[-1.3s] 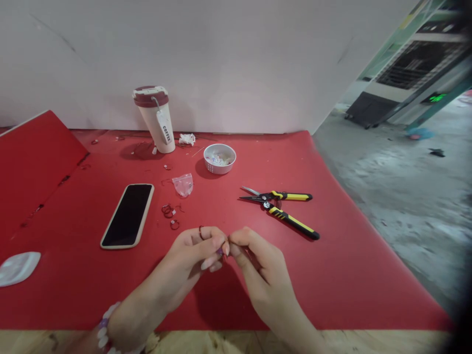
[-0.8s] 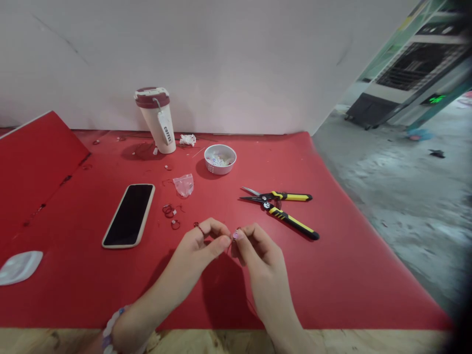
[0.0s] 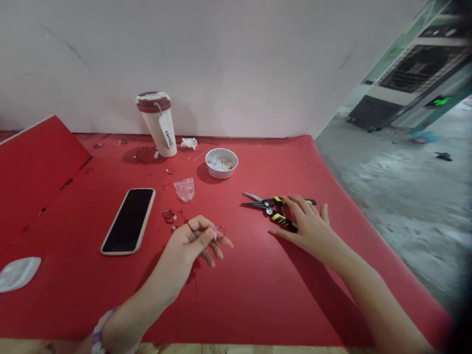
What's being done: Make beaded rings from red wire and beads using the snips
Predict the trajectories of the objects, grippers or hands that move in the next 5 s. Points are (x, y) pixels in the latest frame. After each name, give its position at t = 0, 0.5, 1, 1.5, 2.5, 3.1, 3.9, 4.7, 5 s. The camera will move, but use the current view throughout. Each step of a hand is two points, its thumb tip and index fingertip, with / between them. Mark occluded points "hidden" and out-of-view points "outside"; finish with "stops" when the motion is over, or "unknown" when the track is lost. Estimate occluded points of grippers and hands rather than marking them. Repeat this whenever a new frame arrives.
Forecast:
black and yellow snips: (277, 211) (264, 226) (249, 246) (249, 250) (249, 252) (250, 253) (251, 258) (255, 262) (257, 266)
red wire ring with pink bead: (218, 232) (217, 240) (215, 239) (217, 244) (219, 247) (220, 251) (220, 257) (221, 260) (220, 263)
left hand: (220, 226)/(214, 238) (218, 236)/(216, 247) (216, 241)/(212, 243) (212, 254)/(216, 250) (213, 257)/(214, 256) (217, 257)/(210, 261) (227, 254)/(212, 266) (219, 256)/(216, 275) (219, 257)/(220, 275)
right hand: (269, 225)/(281, 197) (264, 240)/(273, 224) (253, 262)/(254, 226) (259, 265)/(258, 228) (260, 266)/(261, 231) (261, 266)/(260, 230) (262, 278)/(260, 241) (265, 283)/(264, 242) (266, 288)/(265, 246)

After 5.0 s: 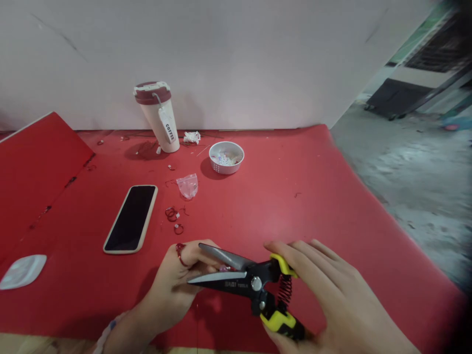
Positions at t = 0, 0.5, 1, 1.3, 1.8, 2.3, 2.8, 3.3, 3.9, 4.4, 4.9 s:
black and yellow snips: (270, 291) (272, 299) (277, 306) (270, 293) (271, 290) (270, 292) (269, 295) (268, 297) (270, 302) (275, 314) (275, 315)
red wire ring with pink bead: (224, 269) (225, 276) (226, 282) (225, 270) (227, 271) (226, 270) (226, 274) (225, 275) (225, 277) (227, 287) (227, 288)
left hand: (223, 263)/(224, 282) (217, 274)/(224, 288) (224, 282)/(232, 297) (221, 263)/(228, 281) (221, 268)/(230, 287) (220, 264)/(222, 281) (220, 267)/(225, 283) (219, 271)/(226, 285) (218, 271)/(228, 284) (222, 286)/(229, 296) (230, 287)/(231, 296)
right hand: (276, 298)/(275, 250) (279, 313)/(276, 258) (279, 332)/(277, 262) (272, 312)/(274, 252) (278, 291)/(277, 250) (274, 290)/(275, 247) (269, 290)/(273, 243) (267, 298)/(273, 244) (267, 309)/(273, 249) (282, 328)/(273, 265) (277, 335)/(269, 268)

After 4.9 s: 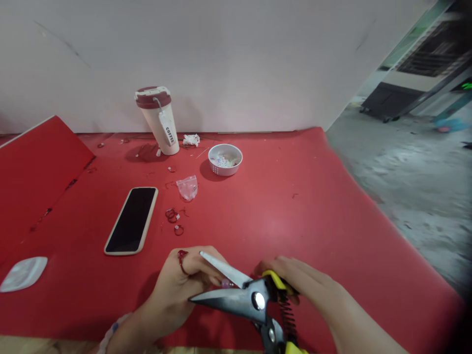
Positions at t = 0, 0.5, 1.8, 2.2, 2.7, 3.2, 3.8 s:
black and yellow snips: (273, 312) (266, 317) (261, 231) stops
red wire ring with pink bead: (226, 284) (220, 290) (213, 231) (230, 244) (227, 246) (235, 240) (228, 236)
left hand: (229, 284)/(231, 291) (217, 273)/(227, 306) (207, 231)/(209, 241) (226, 245)/(225, 244) (226, 240)/(229, 262) (225, 235)/(227, 255) (220, 228)/(228, 236)
right hand: (275, 332)/(267, 267) (262, 344)/(246, 281) (253, 239)/(264, 226) (240, 250)/(238, 262) (240, 253)/(238, 274) (239, 241)/(243, 260) (223, 242)/(221, 257)

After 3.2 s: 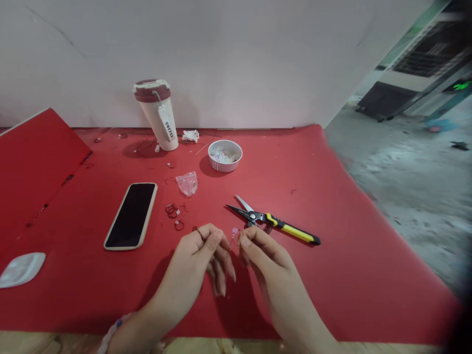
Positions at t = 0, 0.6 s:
left hand: (227, 228)/(228, 249) (222, 222)/(229, 230)
right hand: (240, 235)/(245, 253) (225, 235)/(223, 251)

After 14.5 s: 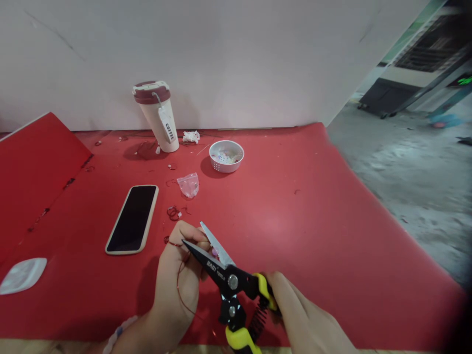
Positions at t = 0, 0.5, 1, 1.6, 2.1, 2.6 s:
red wire ring with pink bead: (215, 253) (218, 249) (208, 238) (217, 235) (229, 246) (228, 246)
left hand: (201, 242)/(197, 250) (211, 235)/(201, 246) (201, 227)/(193, 239) (208, 225)/(205, 237) (223, 233)/(215, 247) (227, 234)/(218, 248)

